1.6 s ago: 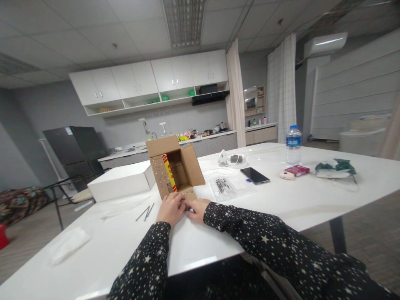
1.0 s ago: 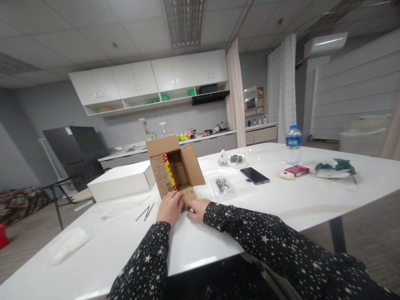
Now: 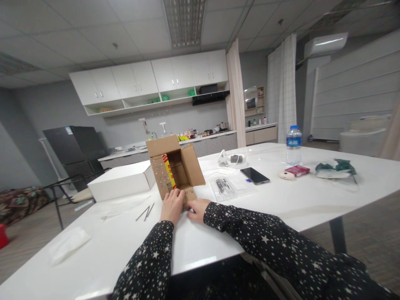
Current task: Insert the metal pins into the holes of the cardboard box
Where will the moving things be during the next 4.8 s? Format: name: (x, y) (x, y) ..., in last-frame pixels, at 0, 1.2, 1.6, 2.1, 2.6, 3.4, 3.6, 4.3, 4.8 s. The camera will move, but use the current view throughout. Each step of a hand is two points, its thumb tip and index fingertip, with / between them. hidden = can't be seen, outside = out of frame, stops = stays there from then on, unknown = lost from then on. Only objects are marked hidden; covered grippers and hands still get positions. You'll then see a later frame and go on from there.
left hand: (179, 198)/(184, 194) (180, 195)/(178, 195) (179, 193)/(180, 191) (183, 200)/(185, 199) (183, 204)/(185, 203) (184, 205)/(185, 204) (184, 204)/(185, 203) (181, 200)/(184, 197) (182, 200)/(186, 197)

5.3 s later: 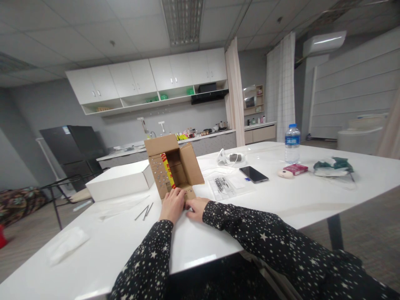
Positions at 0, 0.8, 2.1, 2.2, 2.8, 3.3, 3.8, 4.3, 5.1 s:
left hand: (181, 198)/(186, 194) (182, 196)/(185, 192) (180, 193)/(179, 192) (180, 192)/(179, 191) (183, 198)/(184, 197) (183, 200)/(184, 201) (184, 202)/(185, 203) (183, 198)/(184, 196) (185, 196)/(187, 194)

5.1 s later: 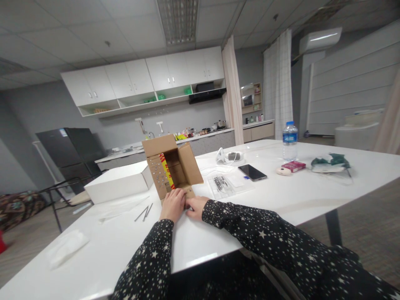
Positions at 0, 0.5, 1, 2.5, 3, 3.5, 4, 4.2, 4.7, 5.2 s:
small metal pin: hidden hidden hidden (184, 188) (184, 193) (185, 197) (182, 195) (179, 195) (179, 195) (172, 193)
left hand: (184, 196)/(186, 194) (184, 194)/(186, 191) (186, 192)/(188, 189) (184, 190)/(185, 187) (183, 196)/(186, 193) (184, 200)/(187, 200) (181, 200)/(184, 200) (178, 198)/(181, 198) (179, 199)/(181, 198) (171, 195)/(174, 194)

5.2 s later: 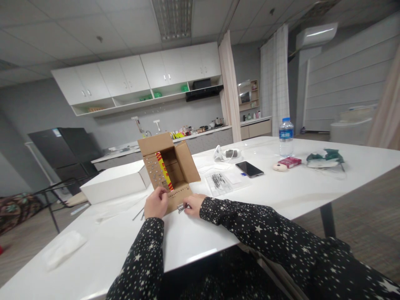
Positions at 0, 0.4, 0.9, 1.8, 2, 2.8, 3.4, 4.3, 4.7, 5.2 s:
small metal pin: (165, 193) (155, 194) (153, 195) (155, 195) (155, 195) (156, 195) (156, 195) (170, 194) (175, 194) (168, 191)
left hand: (164, 194)/(167, 194) (157, 194)/(160, 191) (156, 193)/(159, 190) (158, 194)/(161, 191) (159, 194)/(161, 190) (160, 194)/(162, 191) (160, 194)/(163, 191) (174, 195)/(175, 196) (180, 194)/(180, 199) (174, 190)/(172, 192)
right hand: (186, 210)/(185, 209) (187, 210)/(186, 209) (187, 210)/(185, 209) (187, 209)/(186, 208) (187, 209)/(186, 208) (186, 209)/(187, 208) (184, 209)/(188, 207) (185, 202)/(186, 199) stops

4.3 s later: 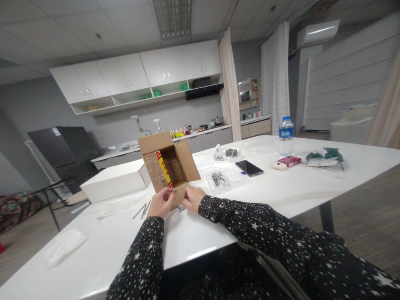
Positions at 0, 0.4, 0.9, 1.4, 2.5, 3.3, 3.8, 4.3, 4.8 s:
small metal pin: (170, 193) (175, 193) (168, 190) (156, 191) (157, 193) (167, 193) (171, 193) hidden hidden
left hand: (174, 194)/(175, 194) (180, 193)/(180, 197) (174, 189)/(172, 190) (162, 187)/(161, 188) (163, 189)/(162, 190) (168, 194)/(168, 196) (171, 195)/(172, 195) (180, 203)/(182, 204) (180, 203)/(181, 207)
right hand: (185, 200)/(185, 198) (185, 196)/(186, 195) (185, 199)/(186, 197) (183, 206)/(187, 206) (184, 209)/(188, 210) stops

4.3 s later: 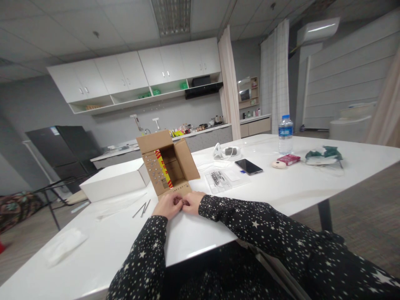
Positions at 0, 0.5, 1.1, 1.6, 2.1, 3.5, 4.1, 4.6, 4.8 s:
small metal pin: hidden hidden hidden (184, 202) (184, 202) (184, 202) (183, 203) (179, 196) (175, 193)
left hand: (181, 202)/(182, 203) (181, 202)/(181, 206) (181, 202)/(182, 205) (181, 203)/(181, 206) (183, 204)/(180, 207) (184, 205)/(180, 207) (184, 204)/(179, 206) (178, 198)/(178, 198) (175, 195)/(175, 194)

